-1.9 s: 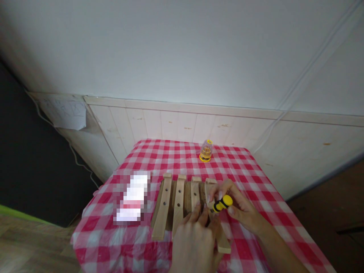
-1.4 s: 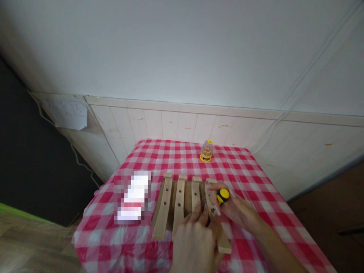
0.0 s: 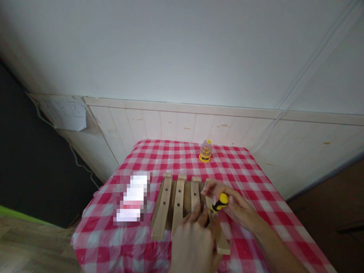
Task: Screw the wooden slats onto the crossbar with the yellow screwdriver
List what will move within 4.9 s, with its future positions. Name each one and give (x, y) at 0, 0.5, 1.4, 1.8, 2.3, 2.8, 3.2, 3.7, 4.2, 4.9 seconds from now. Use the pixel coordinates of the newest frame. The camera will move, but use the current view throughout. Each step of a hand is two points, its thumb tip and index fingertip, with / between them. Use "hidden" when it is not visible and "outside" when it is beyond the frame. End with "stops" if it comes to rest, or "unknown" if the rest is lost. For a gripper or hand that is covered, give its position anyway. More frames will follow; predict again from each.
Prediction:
right hand: (229, 198)/(213, 204) (229, 204)/(218, 199) (227, 196)/(213, 198) (228, 200)/(218, 197) (228, 183)/(205, 196) (225, 189)/(210, 197) (227, 196)/(211, 196) (225, 198)/(210, 195) stops

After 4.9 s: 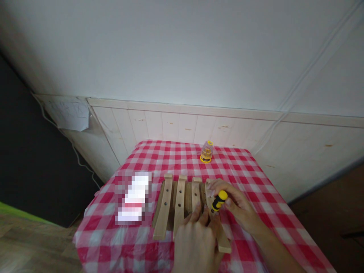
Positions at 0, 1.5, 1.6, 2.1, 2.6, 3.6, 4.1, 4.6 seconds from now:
right hand: (227, 199)/(209, 195) (221, 195)/(210, 183) (221, 195)/(210, 182) (225, 203)/(206, 190) (222, 198)/(215, 193) (231, 186)/(208, 193) (228, 192)/(212, 199) (227, 196)/(209, 194)

